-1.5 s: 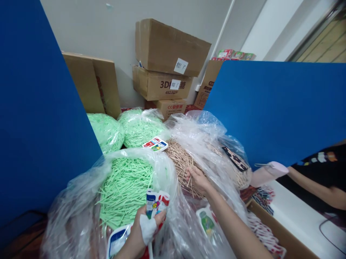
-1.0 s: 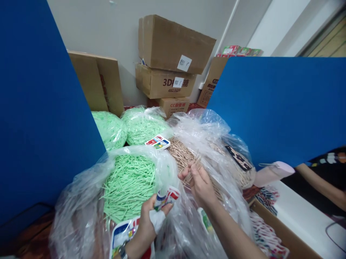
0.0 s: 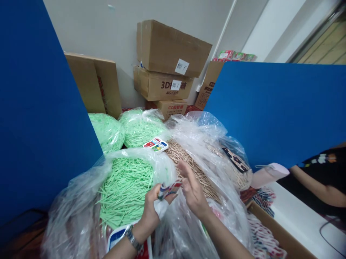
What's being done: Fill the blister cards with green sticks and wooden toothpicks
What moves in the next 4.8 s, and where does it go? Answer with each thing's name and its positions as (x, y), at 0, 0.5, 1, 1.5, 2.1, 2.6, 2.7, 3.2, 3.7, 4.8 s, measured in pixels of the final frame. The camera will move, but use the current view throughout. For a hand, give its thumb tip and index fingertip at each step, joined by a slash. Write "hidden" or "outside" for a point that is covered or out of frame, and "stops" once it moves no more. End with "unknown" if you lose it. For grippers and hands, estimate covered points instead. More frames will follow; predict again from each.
red and green printed blister card: (169, 191) (157, 208) (134, 232) (147, 243) (144, 217) (131, 195) (129, 194) (127, 189) (123, 190) (104, 200)
bunch of green sticks: hidden hidden hidden (130, 187) (132, 173) (141, 155) (138, 159) (138, 173) (122, 198) (93, 205)
left hand: (174, 193)/(171, 192) (153, 210)/(152, 214) (138, 235)/(130, 244) outside (136, 238)/(123, 244) (127, 213)/(116, 224) (127, 209)/(116, 221) (124, 207)/(117, 217) (120, 207)/(115, 217) (100, 210)/(103, 206)
right hand: (182, 181)/(179, 165) (162, 196)/(163, 194) (139, 215)/(136, 219) (126, 194)/(126, 196) (128, 173)/(127, 179) (135, 157)/(131, 158) (132, 163)/(128, 164) (130, 176)/(125, 180) (125, 185)/(120, 174) (129, 202)/(127, 201)

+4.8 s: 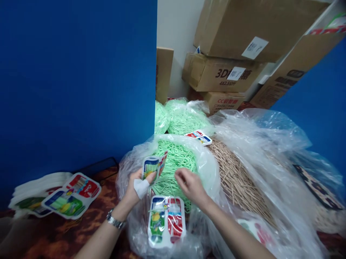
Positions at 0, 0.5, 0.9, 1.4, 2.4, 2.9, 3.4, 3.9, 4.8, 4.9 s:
red and green printed blister card: (155, 168) (160, 172) (164, 179) (157, 181) (125, 161) (125, 161) (123, 162) stops
bunch of green sticks: (150, 168) (158, 174) hidden hidden hidden hidden hidden hidden hidden hidden
left hand: (157, 173)/(157, 171) (161, 181)/(159, 181) (166, 185)/(163, 188) (163, 183)/(164, 184) (120, 159)/(121, 157) (119, 159)/(119, 158) (116, 166)/(102, 160) (136, 188)/(144, 180) (146, 195)/(151, 191) (152, 203)/(155, 200)
right hand: (176, 177)/(174, 176) (184, 170)/(184, 159) (177, 168)/(180, 158) (165, 179)/(160, 175) (129, 181)/(129, 171) (137, 161)/(138, 155) (149, 192)/(147, 191) (153, 201)/(153, 196) (174, 187)/(173, 184) (175, 204)/(176, 198)

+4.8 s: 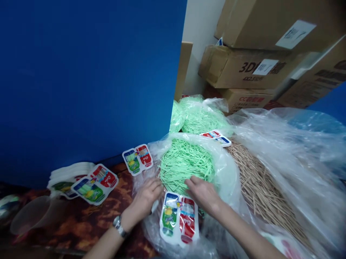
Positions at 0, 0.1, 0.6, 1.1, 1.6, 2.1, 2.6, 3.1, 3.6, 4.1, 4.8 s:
red and green printed blister card: (180, 218) (180, 218) (180, 218) (184, 217) (192, 210) (209, 200) (220, 204) (217, 206) (217, 203) (216, 201) (217, 194)
bunch of wooden toothpicks: hidden hidden hidden hidden hidden hidden hidden (268, 189) (269, 186) (284, 195) (266, 179)
left hand: (161, 192)/(166, 188) (168, 201)/(170, 198) (175, 229)/(179, 218) (175, 226)/(180, 218) (184, 217)/(172, 181) (200, 206)/(196, 193) (212, 215)/(206, 212) (214, 216)/(207, 210) unknown
right hand: (189, 188)/(188, 184) (190, 204)/(191, 198) (192, 206)/(190, 203) (193, 202)/(194, 203) (201, 193)/(199, 200) (213, 191)/(205, 194) (248, 201)/(237, 193) (269, 193)/(262, 190) (280, 193)/(272, 192) (281, 187)/(279, 196) (253, 179)/(243, 174)

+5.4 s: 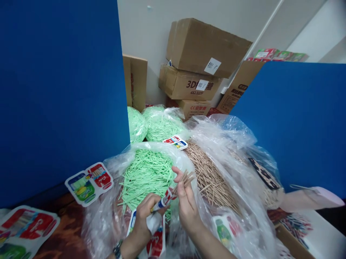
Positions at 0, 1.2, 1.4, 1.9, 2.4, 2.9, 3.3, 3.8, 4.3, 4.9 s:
red and green printed blister card: (164, 201) (144, 217) (141, 223) (156, 226) (156, 216) (164, 225) (164, 229) (152, 202) (149, 196) (147, 189)
bunch of green sticks: hidden hidden hidden (144, 179) (144, 179) (144, 179) (143, 189) (151, 173) hidden (127, 202)
left hand: (164, 204)/(164, 209) (147, 219)/(143, 231) (142, 227)/(137, 238) (148, 239)/(139, 246) (150, 229)/(140, 238) (156, 242)/(147, 247) (155, 239)/(144, 249) (148, 215)/(139, 225) (148, 208)/(144, 215) (146, 206)/(143, 209)
right hand: (179, 181)/(173, 178) (140, 222)/(152, 221) (147, 226)/(146, 228) (152, 187)/(151, 188) (154, 174)/(154, 178) (153, 171)/(154, 175) (155, 190)/(153, 194) (168, 154)/(168, 155) (167, 173)/(160, 177) (161, 175)/(158, 161)

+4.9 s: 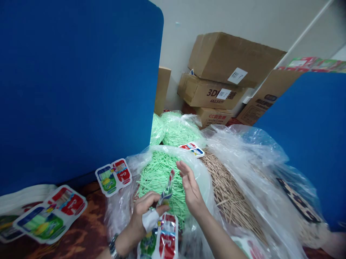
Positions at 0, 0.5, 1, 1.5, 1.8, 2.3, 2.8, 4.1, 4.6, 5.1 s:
red and green printed blister card: (167, 191) (161, 196) (127, 193) (114, 180) (117, 177) stops
red and green printed blister card: (159, 238) (159, 238) (159, 238) (159, 238) (159, 238) (160, 239) (163, 235) (184, 223) hidden hidden
bunch of wooden toothpicks: hidden hidden hidden hidden hidden hidden hidden hidden (243, 213) (244, 206)
left hand: (166, 207)/(163, 209) (158, 200)/(159, 187) (125, 193)/(124, 191) (115, 181)/(113, 176) (116, 175)/(109, 175) (146, 212)/(149, 210) (162, 252)/(164, 239) (184, 227)/(179, 224) unknown
right hand: (184, 178)/(179, 165) (173, 185)/(176, 186) (166, 212)/(162, 210) (173, 221)/(172, 221) (173, 227)/(174, 218) (175, 227)/(174, 225) (172, 218)/(173, 219) (229, 208)/(222, 202) (245, 217)/(240, 217) (243, 201)/(241, 210)

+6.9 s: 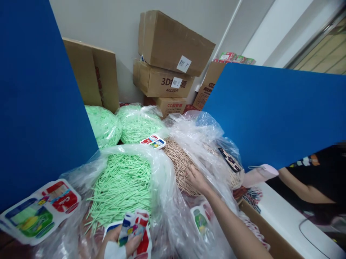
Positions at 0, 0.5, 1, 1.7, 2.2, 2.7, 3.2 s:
red and green printed blister card: hidden (159, 215) (160, 243) (143, 225) (138, 219) (128, 220) (125, 249)
bunch of wooden toothpicks: (189, 173) (177, 211) (167, 197) (168, 191) (159, 195) (135, 213) hidden
right hand: (187, 169)/(185, 173) (170, 208)/(168, 213) (169, 191)/(165, 196) (167, 182)/(162, 184) (156, 196)/(150, 201) (143, 207)/(133, 194) (130, 232)/(134, 235)

